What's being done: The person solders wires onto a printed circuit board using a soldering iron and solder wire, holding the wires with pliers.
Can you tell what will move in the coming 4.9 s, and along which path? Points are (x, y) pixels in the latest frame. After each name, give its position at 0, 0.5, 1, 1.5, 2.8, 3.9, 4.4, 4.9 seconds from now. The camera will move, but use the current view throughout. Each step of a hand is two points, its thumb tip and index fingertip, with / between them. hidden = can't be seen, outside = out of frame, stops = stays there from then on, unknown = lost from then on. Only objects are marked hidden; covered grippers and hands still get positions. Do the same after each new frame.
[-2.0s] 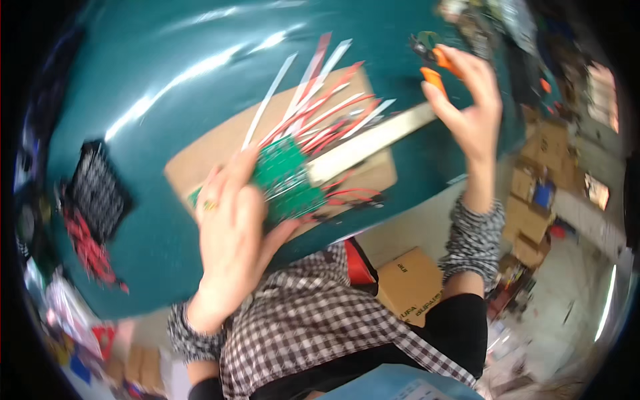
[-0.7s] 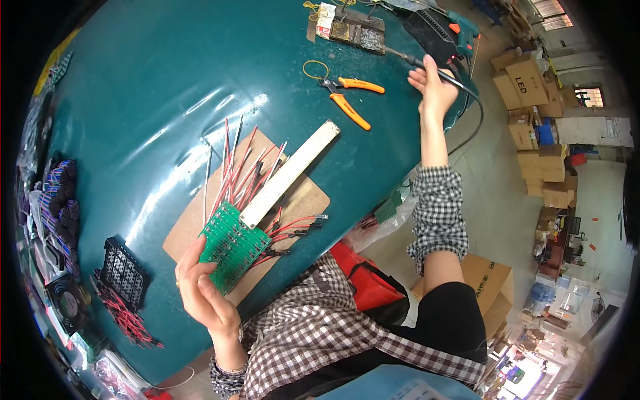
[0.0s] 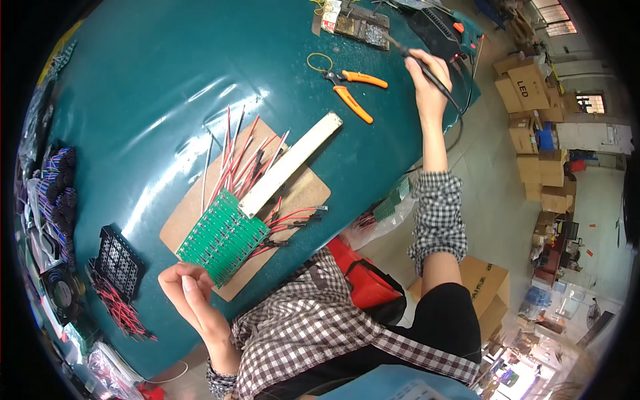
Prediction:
black-handled soldering iron: (418, 63) (428, 63) (437, 74) (401, 164) (271, 279) (267, 280) (288, 275) (276, 274)
thin silver solder wire: hidden (201, 256) (208, 262) (195, 286) hidden (212, 264) (206, 276) (213, 258)
left hand: (180, 275)/(186, 268) (194, 270)/(195, 266) (200, 271)/(199, 273) (188, 295)/(185, 298) unknown
right hand: (409, 61)/(412, 54) (424, 56)/(423, 54) (438, 68)/(437, 65) (438, 161)/(417, 161) (281, 293)/(267, 284) (278, 295)/(263, 286) (296, 295)/(287, 283) (284, 290)/(276, 279)

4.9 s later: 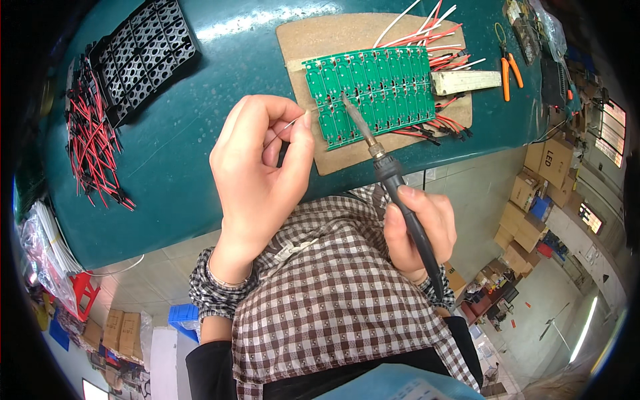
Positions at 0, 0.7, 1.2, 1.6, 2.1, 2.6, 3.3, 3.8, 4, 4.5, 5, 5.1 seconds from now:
black-handled soldering iron: (394, 181) (389, 180) (410, 182) (405, 179) (399, 177) (395, 178) (412, 177) (407, 176) (403, 175) (403, 176) (424, 177) (422, 177)
thin silver solder wire: (308, 112) (321, 107) (320, 118) (323, 106) (324, 104) (336, 99) (329, 107) (336, 98) (336, 98) (347, 101) (329, 112) (333, 108)
left hand: (302, 118)/(294, 118) (314, 116)/(307, 115) (310, 130)/(299, 130) (315, 117)/(308, 122) (316, 114)/(306, 119) (326, 111)/(319, 112) (323, 115)/(314, 117) (326, 109)/(317, 111) (327, 109)/(319, 111) (338, 109)/(332, 111) (323, 123)/(307, 124) (323, 118)/(317, 119)
right hand: (385, 206)/(402, 188) (381, 205)/(398, 186) (396, 212)/(418, 190) (396, 205)/(416, 185) (391, 201)/(409, 183) (388, 203)/(404, 183) (402, 204)/(422, 184) (398, 200)/(414, 182) (396, 200)/(414, 182) (395, 201)/(412, 182) (410, 205)/(431, 184) (408, 205)/(428, 184)

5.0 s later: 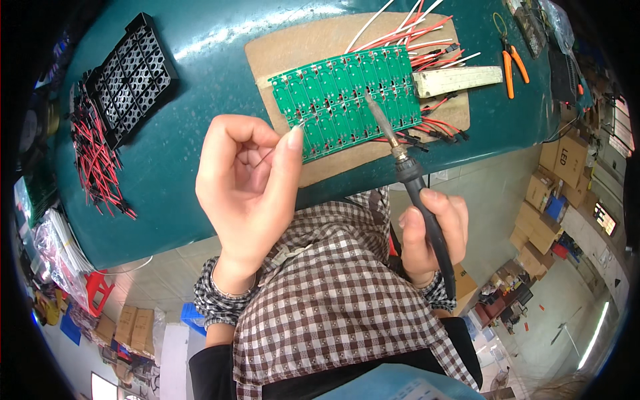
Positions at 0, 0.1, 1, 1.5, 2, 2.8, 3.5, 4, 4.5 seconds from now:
black-handled soldering iron: (413, 183) (411, 183) (396, 179) (405, 182) (412, 181) (403, 177) (426, 180) (412, 175) (407, 175)
thin silver solder wire: (302, 124) (309, 119) (327, 107) (336, 117) (332, 107) (342, 100) (336, 122) (340, 101) (346, 100)
left hand: (297, 136)/(280, 138) (300, 129)/(293, 131) (319, 118)/(313, 117) (320, 130)/(316, 129) (319, 121)/(314, 119) (331, 108)/(325, 109) (324, 130)/(309, 132) (330, 110)/(323, 114) (336, 113)/(333, 110)
right hand: (399, 213)/(419, 191) (398, 213)/(416, 192) (388, 206)/(405, 186) (397, 211)/(413, 190) (402, 209)/(422, 187) (394, 205)/(412, 182) (411, 211)/(432, 189) (404, 203)/(422, 180) (400, 203)/(417, 182)

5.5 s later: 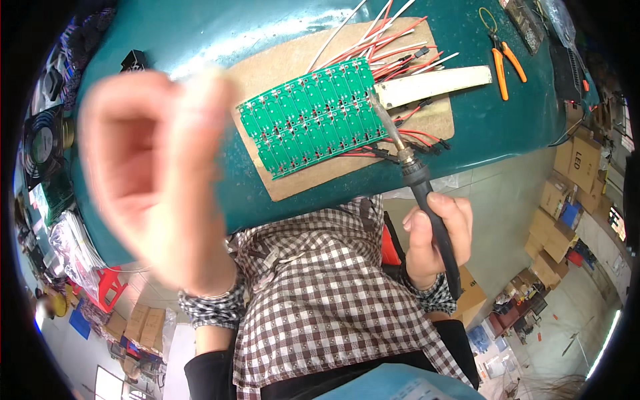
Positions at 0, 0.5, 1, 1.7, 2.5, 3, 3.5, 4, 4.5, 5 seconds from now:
black-handled soldering iron: (420, 186) (410, 187) (397, 183) (397, 185) (407, 182) (403, 181) (399, 182) (428, 185) (606, 146) (525, 156)
thin silver solder wire: (315, 120) (311, 123) (319, 120) (333, 122) (329, 114) (328, 115) (339, 115) (330, 149) (289, 156) (292, 140)
left hand: (186, 97)/(172, 117) (307, 135)/(299, 133) (308, 132)/(301, 134) (326, 131)/(319, 133) (319, 127)/(314, 125) (319, 129)/(314, 126) (332, 123)/(326, 123) (317, 158)/(299, 163) (277, 165)/(267, 167) (280, 150)/(268, 148)
right hand: (406, 218)/(427, 196) (399, 220)/(418, 196) (393, 211)/(406, 190) (392, 213)/(405, 191) (398, 215)/(415, 190) (396, 211)/(412, 187) (393, 211)/(409, 186) (412, 216)/(432, 195) (594, 154)/(601, 145) (525, 185)/(536, 164)

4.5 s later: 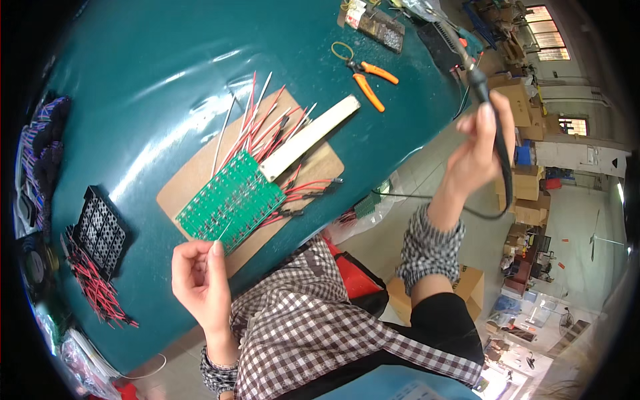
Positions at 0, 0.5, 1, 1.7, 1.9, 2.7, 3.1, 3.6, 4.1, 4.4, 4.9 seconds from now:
black-handled soldering iron: (481, 90) (397, 155) (323, 215) (341, 211) (347, 216) (303, 262) (299, 262) (296, 265) (312, 259) (304, 261) (305, 264)
thin silver solder wire: (221, 236) (219, 225) (222, 236) (226, 237) (221, 242) (225, 246) (225, 245) (229, 243) (226, 255) (228, 243) (223, 249)
left hand: (215, 244)/(209, 247) (214, 234)/(206, 235) (217, 244)/(209, 244) (222, 248)/(213, 248) (216, 250)/(210, 250) (223, 254)/(218, 255) (223, 253)/(220, 255) (229, 249)/(225, 251) (224, 259)/(220, 263) (227, 250)/(223, 253) (222, 256)/(218, 259)
right hand: (471, 106)/(476, 93) (408, 177)/(410, 155) (328, 236)/(331, 217) (353, 231)/(351, 210) (358, 236)/(357, 215) (308, 281)/(308, 267) (306, 282)/(303, 268) (305, 283)/(300, 270) (316, 280)/(316, 266) (311, 282)/(310, 268) (311, 284)/(310, 270)

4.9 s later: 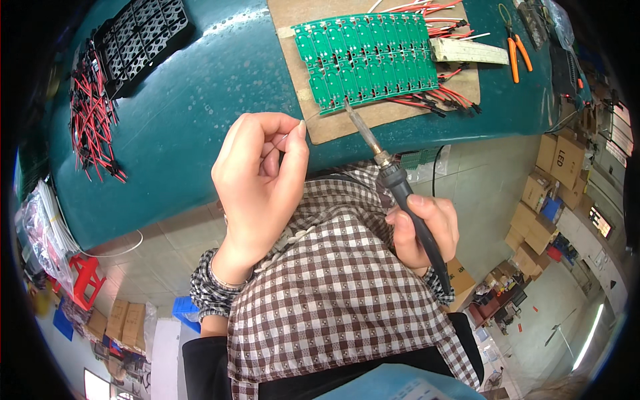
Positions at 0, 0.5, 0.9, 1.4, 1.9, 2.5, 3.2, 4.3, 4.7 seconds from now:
thin silver solder wire: (307, 120) (314, 122) (317, 115) (328, 112) (326, 125) (332, 112) (342, 112) (341, 109) (348, 109)
left hand: (299, 130)/(292, 132) (307, 132)/(301, 133) (309, 127)/(302, 128) (323, 122)/(316, 121) (316, 137)/(307, 135) (325, 120)/(318, 122) (330, 125)/(326, 123) (331, 122)/(328, 119) (340, 120)/(336, 117)
right hand: (390, 215)/(408, 198) (395, 215)/(415, 199) (386, 214)/(402, 195) (384, 212)/(399, 192) (394, 212)/(412, 196) (390, 210)/(408, 189) stops

